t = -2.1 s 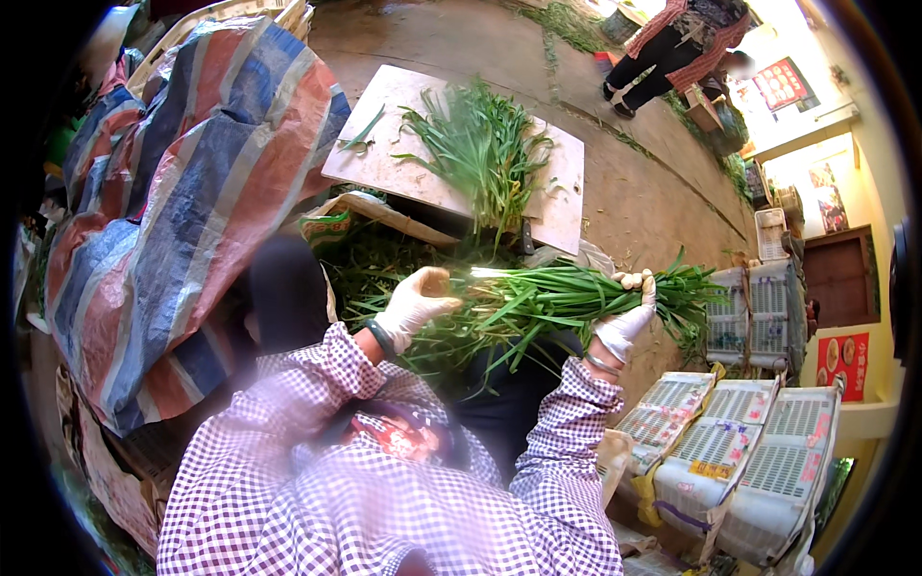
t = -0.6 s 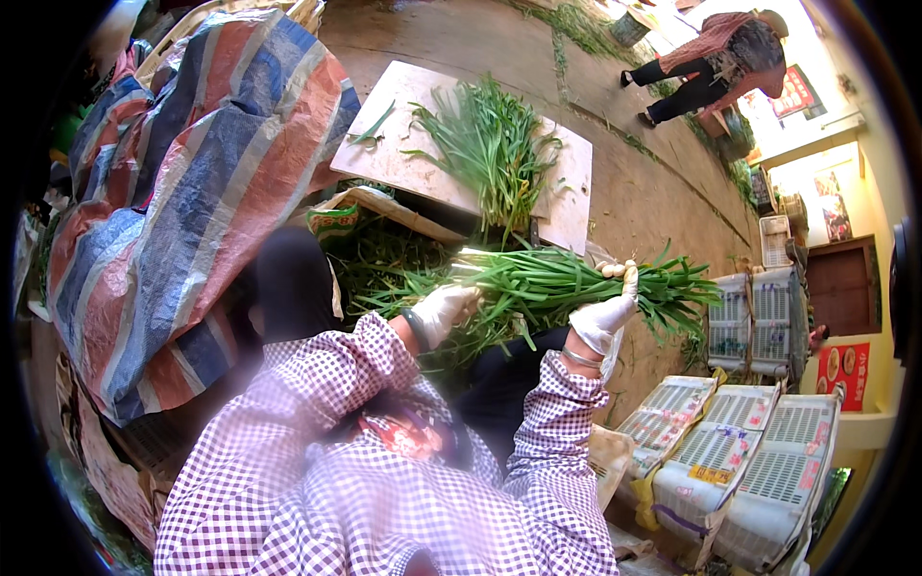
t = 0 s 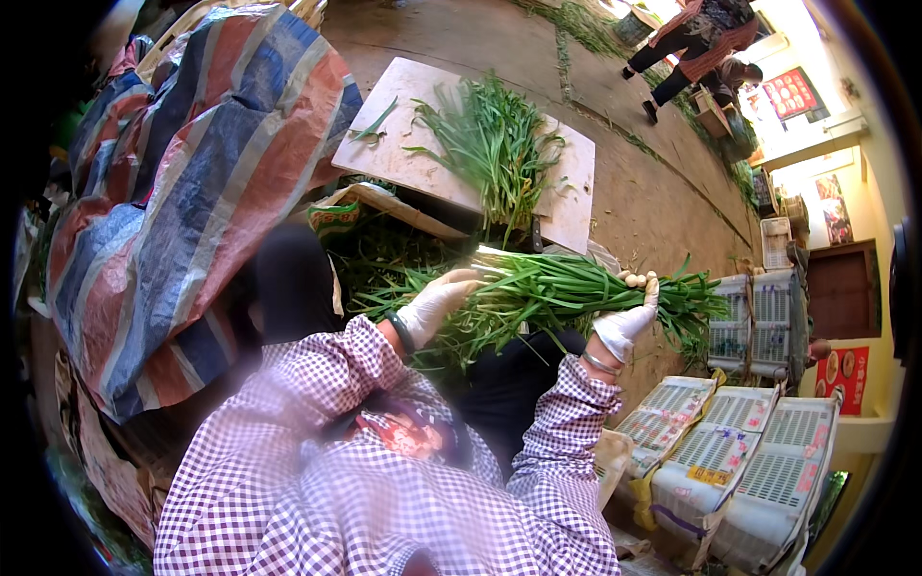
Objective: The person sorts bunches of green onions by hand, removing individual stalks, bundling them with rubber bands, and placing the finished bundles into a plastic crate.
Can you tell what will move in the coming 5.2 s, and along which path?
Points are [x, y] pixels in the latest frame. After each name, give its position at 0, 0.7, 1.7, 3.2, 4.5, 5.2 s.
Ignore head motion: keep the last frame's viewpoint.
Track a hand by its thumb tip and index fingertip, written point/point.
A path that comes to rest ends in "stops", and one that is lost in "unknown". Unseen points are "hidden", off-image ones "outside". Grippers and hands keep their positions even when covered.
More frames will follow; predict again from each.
bunch of green onions: [579, 287] [565, 285] [561, 292] [571, 288] [594, 300] [583, 294]
left hand: [477, 285]/[486, 276] [480, 291]/[487, 287] [481, 293]/[492, 286] [496, 291]/[510, 289] [477, 284]/[483, 283] [477, 281]/[467, 279]
right hand: [657, 277]/[649, 277] [630, 264]/[623, 262] [640, 279]/[632, 279] [653, 285]/[647, 286] [675, 292]/[668, 289] [649, 273]/[640, 269]

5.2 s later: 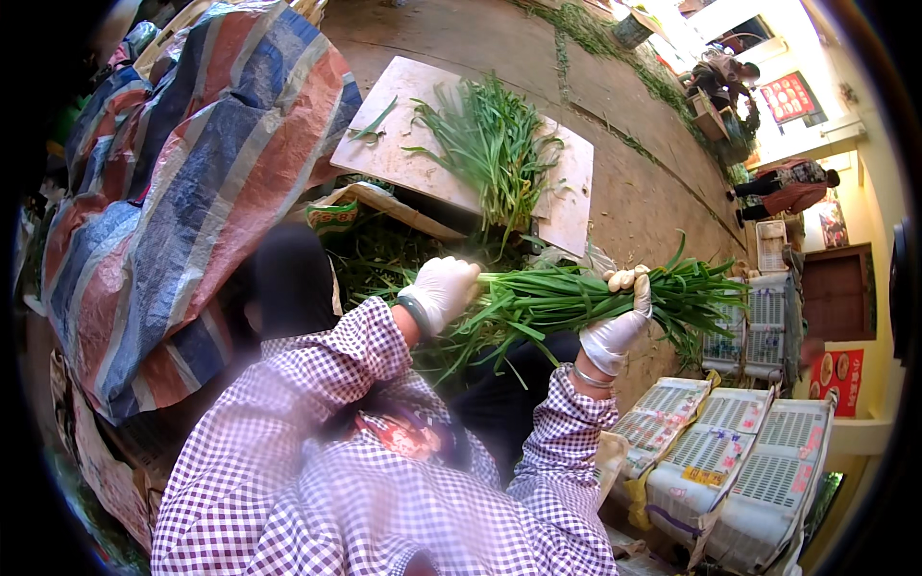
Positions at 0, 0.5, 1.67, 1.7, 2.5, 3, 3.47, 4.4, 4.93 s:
bunch of green onions: [583, 298] [603, 307] [574, 301] [574, 301] [576, 302] [562, 298] [560, 295] [554, 286] [553, 288]
left hand: [476, 284]/[467, 282] [440, 282]/[432, 281] [478, 292]/[483, 290] [478, 294]/[483, 290] [468, 309]/[473, 293] [462, 286]/[462, 281] [478, 294]/[472, 276] [478, 294]/[474, 281] [478, 293]/[472, 287]
right hand: [648, 277]/[639, 274] [682, 293]/[673, 290] [653, 281]/[646, 279] [651, 281]/[644, 278] [655, 288]/[649, 285] [639, 295]/[633, 297] [631, 288]/[626, 288] [616, 269]/[610, 270] [614, 268]/[608, 268]

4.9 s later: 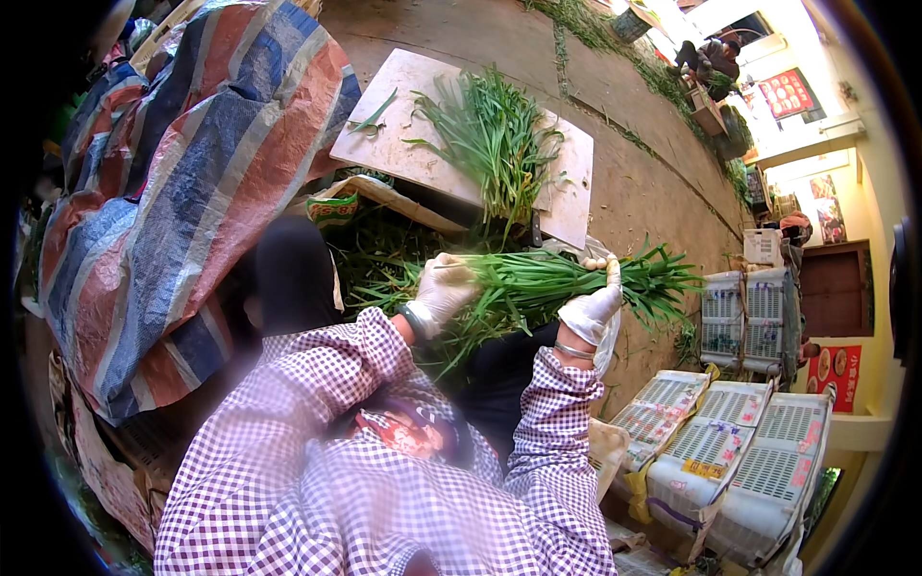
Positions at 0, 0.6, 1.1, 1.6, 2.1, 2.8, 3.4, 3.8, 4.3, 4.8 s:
bunch of green onions: [556, 281] [560, 282] [565, 291] [585, 277] [516, 187] [341, 251] [306, 261] stops
left hand: [480, 286]/[474, 279] [463, 283]/[461, 276] [422, 278]/[418, 267] [472, 283]/[462, 237] [515, 262]/[518, 217] [281, 167]/[290, 183] [226, 211]/[237, 216] [228, 217]/[239, 221] [230, 218]/[238, 223] [226, 223]/[232, 224]
right hand: [617, 261]/[610, 260] [621, 257]/[608, 258] [630, 264]/[623, 266] [636, 245]/[629, 242] [462, 232]/[478, 195] [425, 280]/[407, 260] [408, 291]/[405, 282] [451, 299]/[448, 295] [398, 316]/[382, 292] [395, 331]/[391, 327]

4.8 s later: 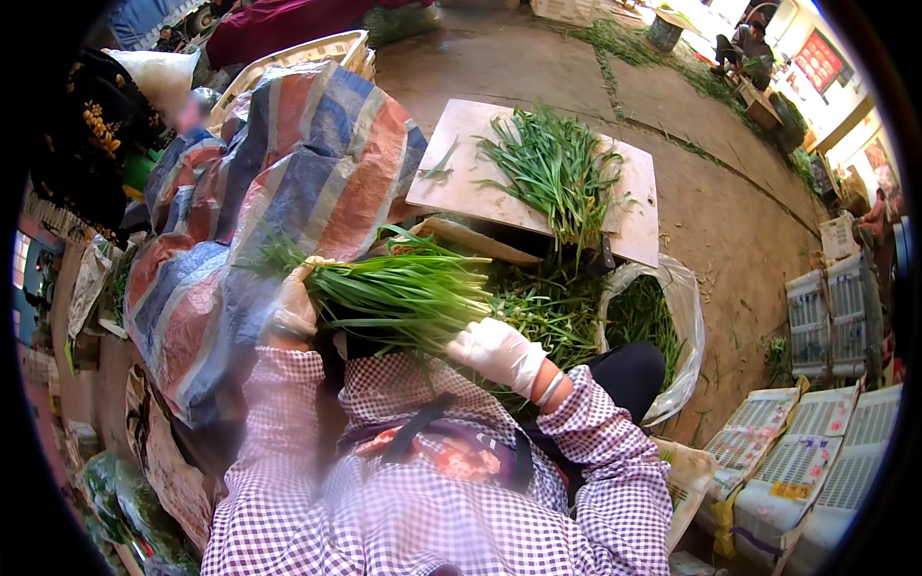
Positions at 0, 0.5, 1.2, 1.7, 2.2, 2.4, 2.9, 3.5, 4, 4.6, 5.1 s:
bunch of green onions: [385, 291] [390, 291] [373, 299] [373, 297] [371, 307] [369, 309] [376, 309] [371, 315] stops
left hand: [312, 260]/[318, 261] [309, 257]/[318, 261] [293, 258]/[297, 281] [291, 263]/[295, 284] [293, 268]/[295, 288] [291, 272]/[297, 286] [295, 274]/[301, 285] [295, 269]/[300, 286] stops
right hand: [469, 351]/[466, 348] [505, 280]/[504, 277] [483, 304]/[484, 299] [486, 290]/[492, 281] [449, 286]/[449, 276] [456, 287]/[458, 279] [554, 297]/[558, 295] [445, 309]/[441, 305] [483, 310]/[487, 303] [453, 291]/[446, 285] [465, 309]/[464, 309]

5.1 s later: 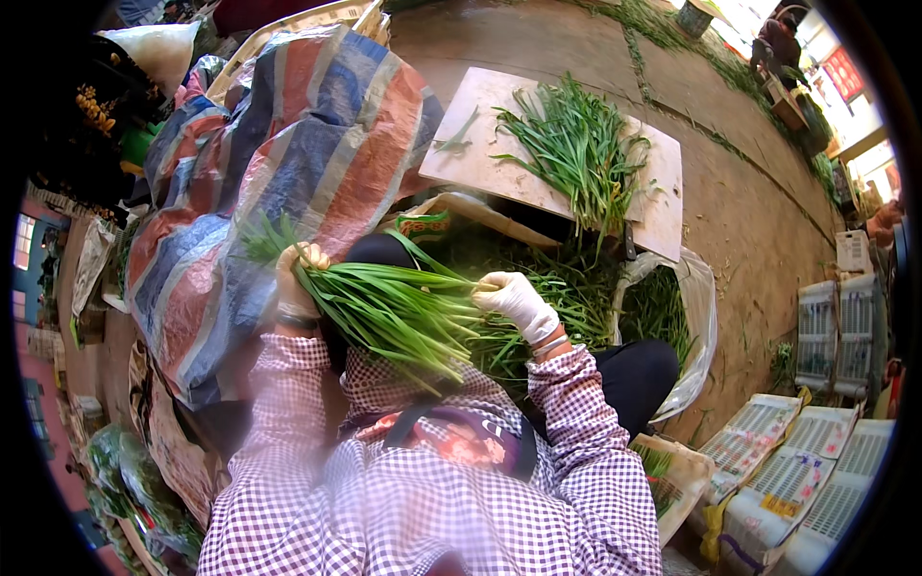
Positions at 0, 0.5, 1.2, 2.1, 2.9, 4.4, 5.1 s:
bunch of green onions: [375, 301] [376, 302] [378, 301] [384, 274] [389, 270] stops
left hand: [294, 243]/[300, 264] [295, 244]/[302, 263] [304, 250]/[307, 264] [299, 253]/[313, 243] [301, 258]/[314, 246] [303, 256]/[317, 250] [306, 253]/[321, 246]
right hand: [477, 295]/[476, 295] [492, 279]/[495, 268] [495, 303]/[491, 279] [475, 298]/[455, 286] [519, 290]/[504, 295] [529, 296]/[537, 286] [503, 295]/[496, 303]

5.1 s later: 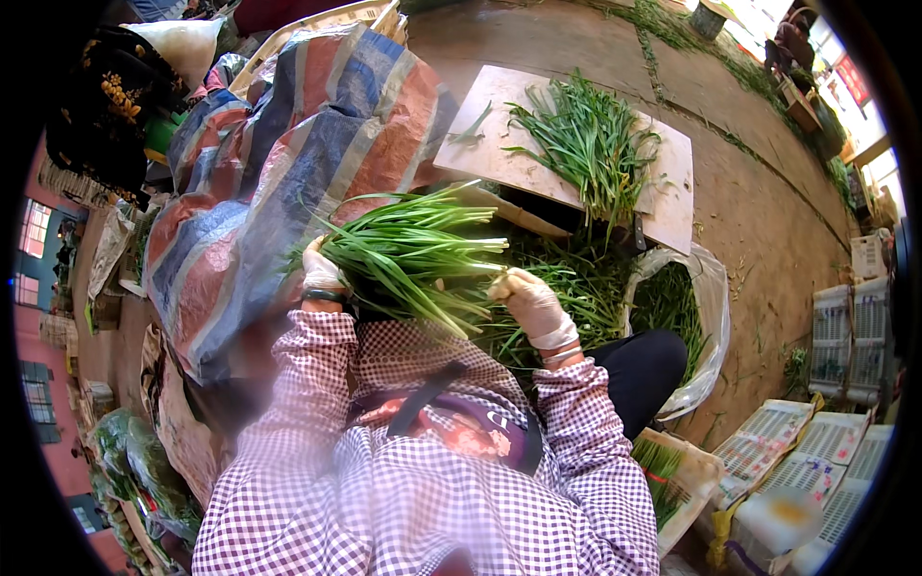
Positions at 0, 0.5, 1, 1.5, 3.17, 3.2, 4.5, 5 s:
bunch of green onions: [403, 253] [403, 252] [402, 253] [402, 253] [404, 252] [404, 252] [403, 250] [384, 248]
left hand: [322, 236]/[337, 230] [321, 234]/[336, 227] [320, 228]/[334, 222] [318, 230]/[330, 225] [320, 237]/[335, 229] [320, 237]/[336, 229] [322, 240]/[339, 233] [307, 217]/[324, 212]
right hand: [511, 277]/[504, 285] [494, 279]/[496, 267] [471, 293]/[476, 274] [497, 281]/[493, 275] [494, 292]/[489, 293] [498, 289]/[493, 290] [546, 313]/[551, 302] [461, 343]/[454, 338]

